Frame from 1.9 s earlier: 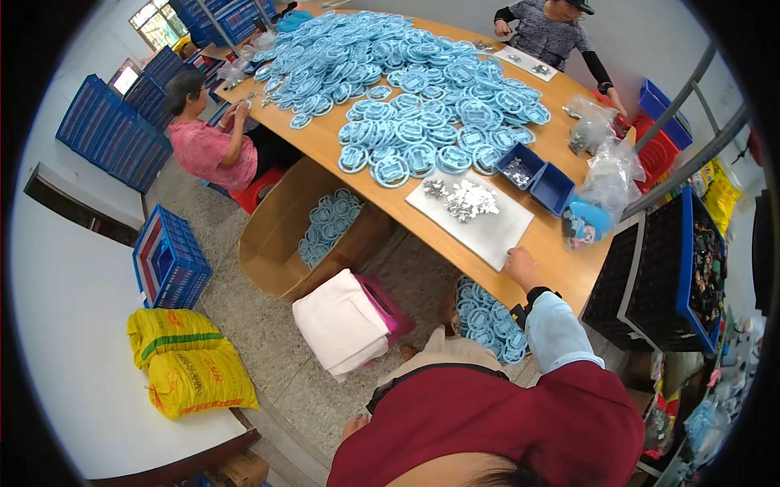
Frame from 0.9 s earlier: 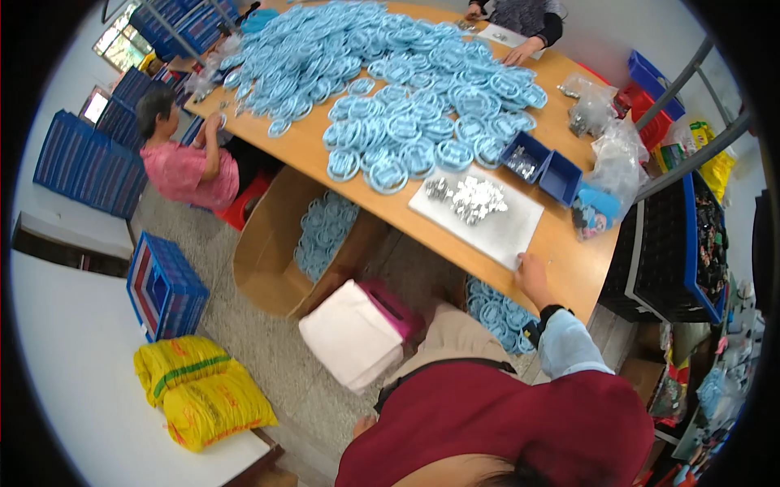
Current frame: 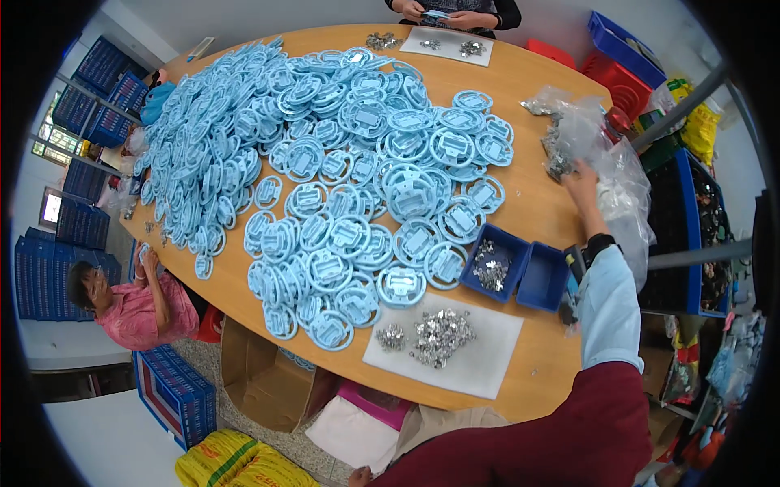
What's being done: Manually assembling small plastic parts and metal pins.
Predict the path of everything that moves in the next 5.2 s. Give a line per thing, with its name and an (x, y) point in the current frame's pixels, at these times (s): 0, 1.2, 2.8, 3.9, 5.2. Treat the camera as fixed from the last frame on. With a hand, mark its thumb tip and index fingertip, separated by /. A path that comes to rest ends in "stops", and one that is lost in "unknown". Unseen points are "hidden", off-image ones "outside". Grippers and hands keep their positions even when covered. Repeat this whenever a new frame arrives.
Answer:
left hand: (367, 451)/(367, 452) (364, 457)/(360, 455) (379, 440)/(370, 434) (385, 398)/(376, 386) (385, 376)/(379, 369)
right hand: (559, 177)/(572, 158) (532, 211)/(530, 200) (494, 260)/(493, 234) (453, 282)/(448, 267) (484, 257)/(485, 237)

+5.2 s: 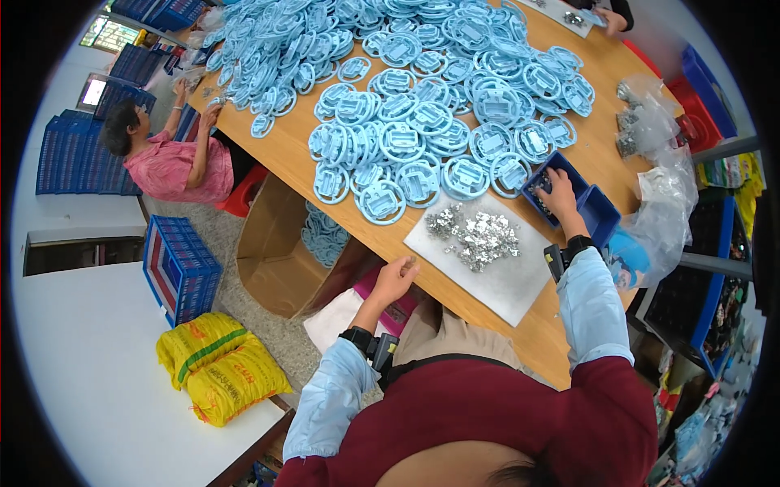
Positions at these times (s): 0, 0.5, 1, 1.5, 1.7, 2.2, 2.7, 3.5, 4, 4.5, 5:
clear plastic bag of metal pins with white label: (658, 122) (658, 122) (658, 122) (658, 122) (658, 122) (658, 122) (654, 124) (686, 118) (548, 303) (527, 302) (527, 299)
clear plastic bag of dark metal parts: (637, 133) (637, 133) (637, 133) (637, 133) (632, 121) (624, 118) (641, 132) stops
pinch of small metal pins: (544, 186) (540, 187) (461, 216) hidden hidden hidden hidden hidden hidden hidden hidden
left hand: (418, 268)/(412, 260) (397, 296)/(394, 290) (411, 282)/(406, 276) (408, 275)/(393, 277) (406, 273)/(390, 278) (404, 274)/(388, 280) (402, 276)/(387, 283) (416, 259)/(405, 269) (533, 300)/(541, 292) (519, 291)/(524, 300) (507, 320)/(511, 319)
right hand: (544, 187)/(549, 170) (544, 192)/(543, 186) (473, 227)/(466, 220) (653, 135)/(673, 133) (629, 135)/(636, 124) (621, 127)/(621, 121) (663, 111)/(670, 112) (705, 117)/(707, 107) (573, 268)/(567, 262) (529, 315)/(523, 308) (538, 311)/(532, 311)

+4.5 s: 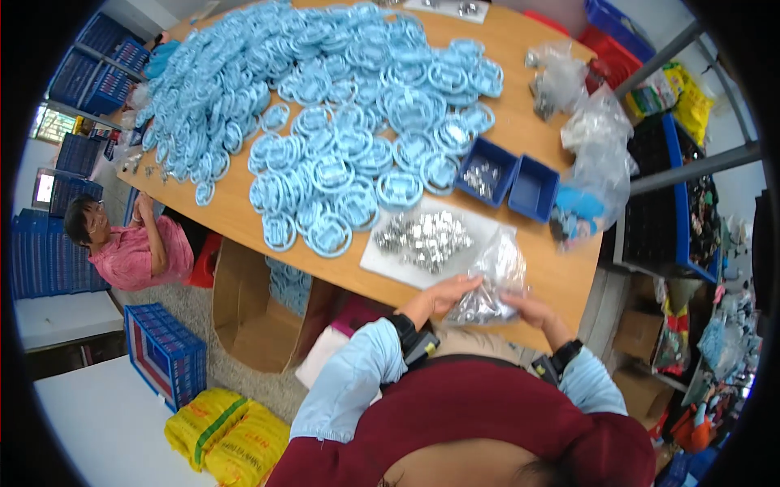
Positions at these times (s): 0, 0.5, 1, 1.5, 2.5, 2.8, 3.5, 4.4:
clear plastic bag of metal pins with white label: (490, 282) (490, 279) (491, 288) (484, 288) (483, 303) (473, 296) (478, 279) (489, 286)
left hand: (482, 276)/(491, 283) (480, 307)/(485, 306) (479, 318)/(482, 314) (477, 321)/(481, 311) (477, 304)/(469, 278) (468, 276)/(474, 282) (464, 276)/(462, 266) (461, 275)/(461, 271)
right hand: (501, 295)/(493, 291) (508, 288)/(504, 291) (513, 284)/(507, 299) (507, 291)/(503, 304) (498, 277)/(495, 274) (496, 277)/(494, 270) (499, 272)/(495, 264) (517, 294)/(512, 303)

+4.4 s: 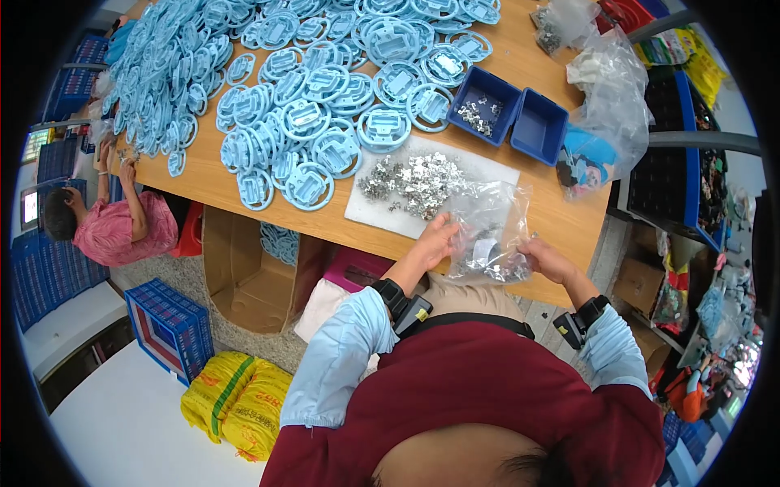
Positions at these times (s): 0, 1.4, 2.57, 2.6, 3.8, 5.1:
left hand: (459, 222)/(459, 216) (474, 245)/(472, 232) (474, 231)/(479, 226) (473, 232)/(478, 225) (473, 232)/(481, 221) (456, 231)/(461, 233)
right hand: (521, 243)/(515, 252) (514, 244)/(507, 248) (500, 231)/(494, 222) (499, 233)/(493, 224) (504, 235)/(497, 206) (520, 241)/(511, 233)

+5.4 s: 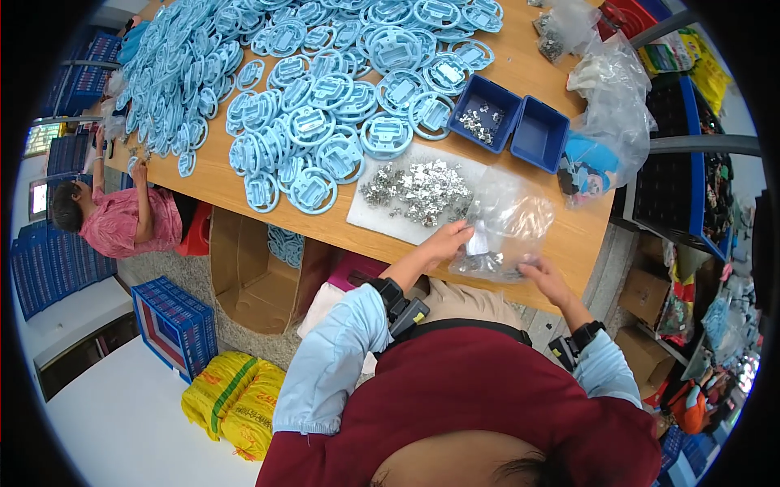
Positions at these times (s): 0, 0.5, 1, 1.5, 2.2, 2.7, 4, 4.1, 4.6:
clear plastic bag of metal pins with white label: (502, 231) (562, 173) (572, 155) (566, 180) (563, 177) (556, 181) (554, 173) (555, 174) (552, 166)
left hand: (472, 227)/(478, 228) (536, 174)/(541, 181) (556, 170)/(555, 175) (546, 176)/(544, 184) (540, 172)/(547, 177) (535, 184)/(541, 189) (538, 138)/(534, 130) (539, 137)/(534, 130) (530, 122)/(527, 121)
right hand: (521, 266)/(517, 259) (596, 170)/(589, 174) (597, 123)/(591, 127) (600, 169)/(583, 161) (594, 154)/(599, 148) (552, 133)/(549, 132) (561, 138)/(561, 137) (561, 138)/(561, 136) (568, 224)/(566, 226)

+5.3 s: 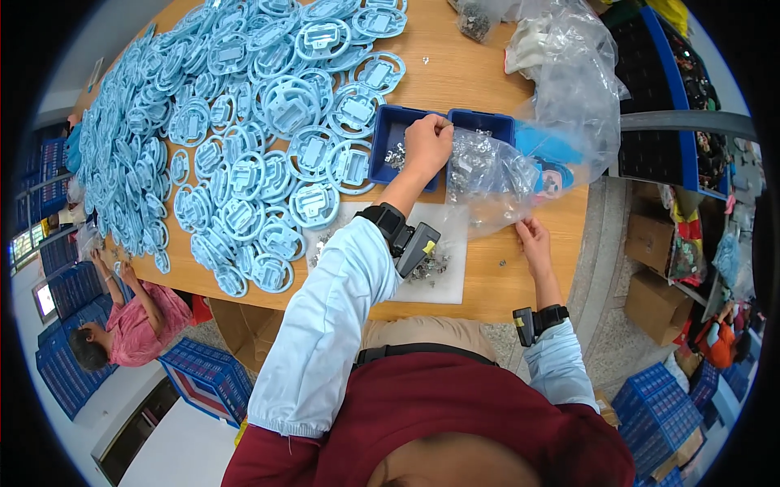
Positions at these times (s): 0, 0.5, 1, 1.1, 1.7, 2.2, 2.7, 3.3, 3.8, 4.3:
clear plastic bag of metal pins with white label: (491, 180) (488, 182) (519, 179) (522, 176) (522, 169) (524, 166) (532, 158) (532, 162) (527, 163) (541, 208)
left hand: (449, 127)/(445, 127) (443, 125)/(442, 128) (440, 134)/(439, 138) (441, 136)/(440, 140) (468, 139)/(464, 140) (445, 142)/(443, 145) (447, 149)/(446, 153) (473, 153)/(470, 155) (454, 160)/(452, 161) (463, 198)/(460, 198)
right hand: (518, 220)/(517, 217) (492, 225)/(491, 234) (564, 198)/(561, 210) (570, 188)/(566, 201) (560, 178)/(557, 190) (575, 197)/(569, 207) (593, 168)/(587, 181) (584, 178)/(579, 191) (585, 182)/(578, 193) (587, 237)/(582, 241)

